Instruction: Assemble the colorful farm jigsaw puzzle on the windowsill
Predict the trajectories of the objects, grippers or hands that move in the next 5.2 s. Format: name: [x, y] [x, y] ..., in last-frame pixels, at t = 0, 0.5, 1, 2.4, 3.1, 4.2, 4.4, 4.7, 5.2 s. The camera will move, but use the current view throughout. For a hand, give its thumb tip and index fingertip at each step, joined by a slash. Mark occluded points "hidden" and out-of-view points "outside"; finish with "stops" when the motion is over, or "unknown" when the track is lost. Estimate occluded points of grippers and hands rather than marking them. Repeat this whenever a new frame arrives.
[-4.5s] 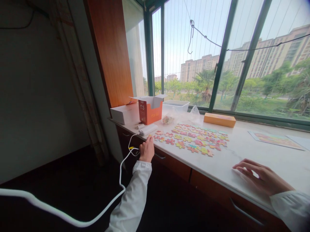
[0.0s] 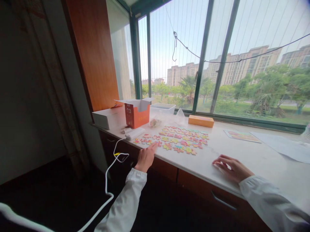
left hand: [152, 150]/[159, 144] [165, 153]/[170, 145] [172, 153]/[171, 145] [183, 155]/[180, 149] [183, 154]/[180, 150] [183, 155]/[179, 150] [181, 154]/[178, 148] [173, 140]/[171, 137] [165, 126]/[165, 125]

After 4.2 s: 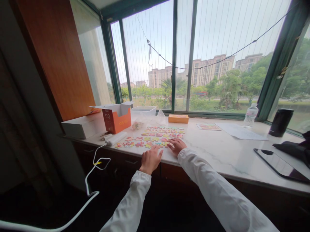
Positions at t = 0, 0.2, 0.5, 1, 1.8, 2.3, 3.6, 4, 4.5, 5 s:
light teal jigsaw piece: hidden hidden hidden hidden hidden [153, 126] [187, 143] [191, 137] stops
left hand: [162, 151]/[160, 147] [161, 150]/[158, 145] [153, 140]/[152, 137] [147, 128]/[147, 127] unknown
right hand: [167, 144]/[165, 143] [176, 143]/[174, 142] [190, 141]/[189, 141] [165, 127]/[165, 128] unknown

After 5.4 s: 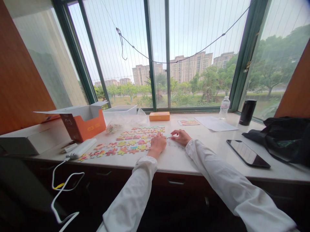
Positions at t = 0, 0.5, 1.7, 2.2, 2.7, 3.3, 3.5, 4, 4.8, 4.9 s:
red and pink jigsaw piece: hidden hidden [135, 131] [133, 131] [139, 124] [175, 131] [176, 136] [174, 137] stops
left hand: [162, 139]/[165, 140] [162, 138]/[164, 139] [130, 132]/[131, 130] [130, 133]/[131, 130] [137, 127]/[139, 122] [166, 129]/[169, 127] [167, 132]/[169, 131] [169, 137]/[171, 136] stops
right hand: [171, 138]/[171, 135] [172, 136]/[172, 133] [137, 131]/[136, 128] [136, 131]/[135, 128] [142, 125]/[141, 122] [178, 132]/[176, 129] [179, 136]/[177, 133] [178, 138]/[176, 138] stops

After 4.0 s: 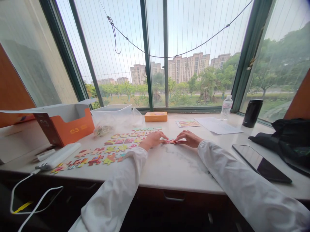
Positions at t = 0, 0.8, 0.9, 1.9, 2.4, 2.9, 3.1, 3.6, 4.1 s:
pale green jigsaw piece: hidden hidden hidden hidden hidden [136, 131] [136, 131] [133, 127] [165, 125]
left hand: [166, 142]/[168, 140] [166, 141]/[168, 140] [166, 141]/[168, 140] [163, 141]/[164, 137] [132, 131]/[133, 131] [131, 134]/[133, 133] [131, 135]/[133, 133] [129, 128]/[130, 125] [142, 124]/[145, 122]
right hand: [177, 143]/[174, 143] [176, 142]/[174, 144] [176, 142]/[174, 143] [176, 139]/[175, 136] [160, 133]/[160, 132] [138, 133]/[137, 130] [139, 133]/[138, 131] [136, 129]/[136, 126] [168, 129]/[166, 124]

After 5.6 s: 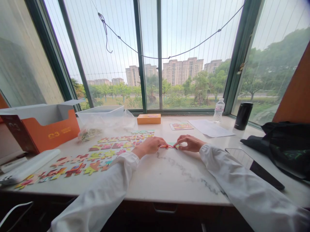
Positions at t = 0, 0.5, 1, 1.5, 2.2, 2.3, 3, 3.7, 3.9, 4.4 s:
left hand: [159, 147]/[169, 148] [158, 142]/[165, 142] [154, 142]/[158, 143] [157, 147]/[158, 144] [156, 147]/[158, 144] [156, 147]/[157, 143] [156, 147]/[158, 144] [136, 139]/[135, 136] stops
right hand: [180, 148]/[174, 147] [177, 144]/[173, 142] [174, 148]/[170, 146] [174, 147]/[170, 146] [173, 148]/[169, 146] [173, 148]/[169, 146] [174, 145]/[173, 147] [172, 144]/[172, 143] [161, 141]/[162, 140] [137, 135]/[141, 133]

